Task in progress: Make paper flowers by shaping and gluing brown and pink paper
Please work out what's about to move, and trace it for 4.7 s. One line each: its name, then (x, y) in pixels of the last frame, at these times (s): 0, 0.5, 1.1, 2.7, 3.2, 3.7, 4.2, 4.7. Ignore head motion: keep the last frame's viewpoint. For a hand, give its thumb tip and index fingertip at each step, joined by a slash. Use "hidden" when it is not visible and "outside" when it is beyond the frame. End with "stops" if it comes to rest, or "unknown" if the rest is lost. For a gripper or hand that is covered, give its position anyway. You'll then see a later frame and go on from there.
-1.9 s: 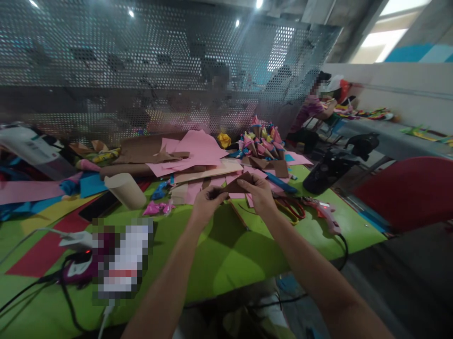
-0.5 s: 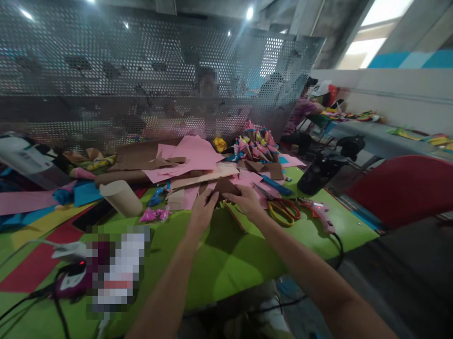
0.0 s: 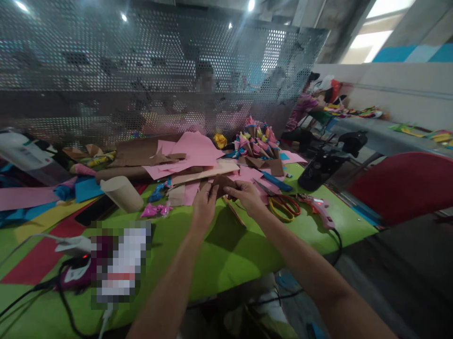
scissors with yellow and red handles: (279, 203) (279, 203) (279, 203) hidden hidden hidden (252, 210) (250, 211)
right hand: (222, 188)/(228, 193) (217, 194)/(219, 192) (235, 179)/(234, 187) unknown

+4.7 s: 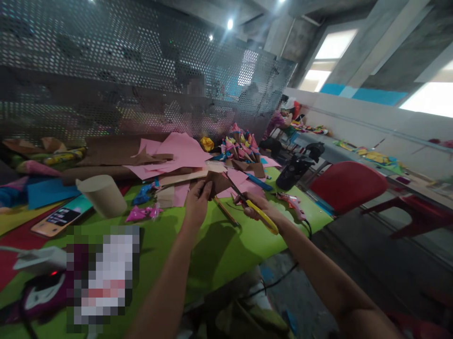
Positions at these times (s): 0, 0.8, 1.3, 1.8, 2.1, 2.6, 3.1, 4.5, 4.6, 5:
small brown paper piece: (218, 183) (219, 184) (219, 184) (220, 184) (220, 184) (221, 185) (223, 187) (228, 195) (228, 195) (231, 201)
scissors with yellow and red handles: (251, 204) (251, 205) (252, 205) (253, 205) (253, 205) (255, 205) (257, 206) (261, 209) stops
left hand: (212, 183)/(214, 187) (213, 183)/(216, 187) (212, 184)/(215, 188) (213, 184)/(215, 189) (213, 184)/(216, 187) (214, 184)/(217, 187) (216, 187)/(218, 191) (224, 192)/(222, 200) (224, 192)/(223, 199) (229, 196)/(224, 206)
right hand: (240, 211)/(235, 206) (239, 211)/(236, 206) (240, 210)/(235, 205) (240, 211)/(236, 205) (240, 211)/(237, 206) (241, 213)/(240, 208) (248, 215)/(242, 206) (248, 218)/(247, 211) (247, 217)/(247, 212) (248, 221)/(249, 209)

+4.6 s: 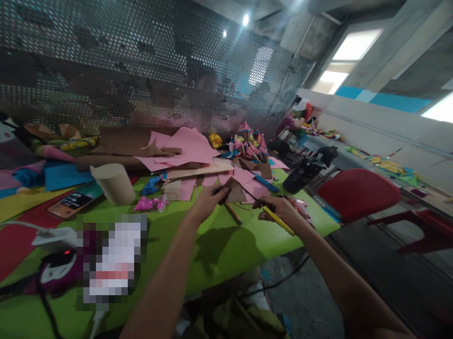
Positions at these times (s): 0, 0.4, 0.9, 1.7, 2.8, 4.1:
small brown paper piece: (235, 192) (238, 198) (237, 198) (223, 181) (217, 181) (218, 179)
left hand: (231, 189)/(229, 196) (236, 193)/(230, 203) (237, 194)/(231, 203) (214, 179)/(219, 180) (214, 180)/(212, 181) unknown
right hand: (253, 216)/(252, 211) (254, 220)/(254, 208) (252, 216)/(255, 211) (251, 187)/(247, 179) (230, 182)/(227, 173) (223, 192)/(222, 192)

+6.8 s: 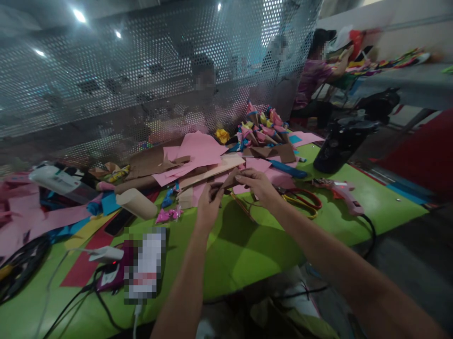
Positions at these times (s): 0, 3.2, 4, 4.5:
right hand: (235, 177)/(235, 180) (230, 183)/(234, 185) (235, 176)/(243, 180) (237, 174)/(244, 179)

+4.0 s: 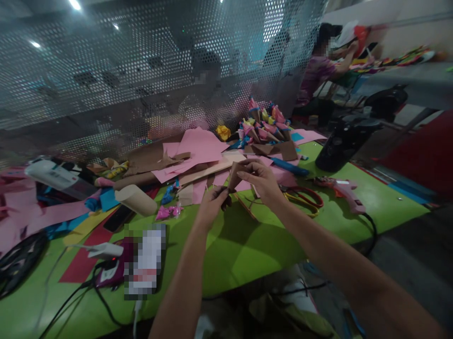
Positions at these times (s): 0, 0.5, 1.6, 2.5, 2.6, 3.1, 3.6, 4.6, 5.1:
small brown paper piece: (234, 177) (235, 177) (237, 175) (233, 176) (232, 176) (234, 175) (233, 175) (236, 176) (229, 191)
left hand: (232, 188)/(232, 195) (233, 193)/(232, 196) (231, 190)/(230, 193) (227, 187)/(228, 192) (227, 187)/(228, 192) (221, 186)/(224, 193) (224, 186)/(224, 188) (217, 189)/(220, 186) (228, 194)/(229, 190)
right hand: (237, 173)/(244, 177) (238, 171)/(245, 176) (242, 168)/(248, 174) (237, 175)/(245, 178) (234, 177)/(240, 179) (237, 173)/(242, 175) (237, 175)/(240, 177) (232, 179)/(237, 181) (229, 197)/(224, 196)

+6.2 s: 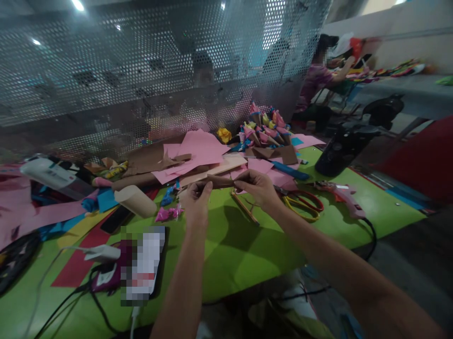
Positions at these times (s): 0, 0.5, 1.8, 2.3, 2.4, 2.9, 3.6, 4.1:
left hand: (210, 182)/(207, 186) (217, 185)/(217, 185) (219, 187)/(217, 187) (219, 186)/(208, 177) (220, 186)/(213, 182) (218, 185)/(212, 184) (215, 183)/(209, 181) (221, 186)/(216, 185)
right hand: (233, 183)/(237, 182) (235, 183)/(238, 183) (235, 181)/(237, 179) (235, 182)/(238, 184) (235, 181)/(238, 184) (236, 180)/(237, 185) (358, 177)/(353, 174) (349, 195)/(361, 197)

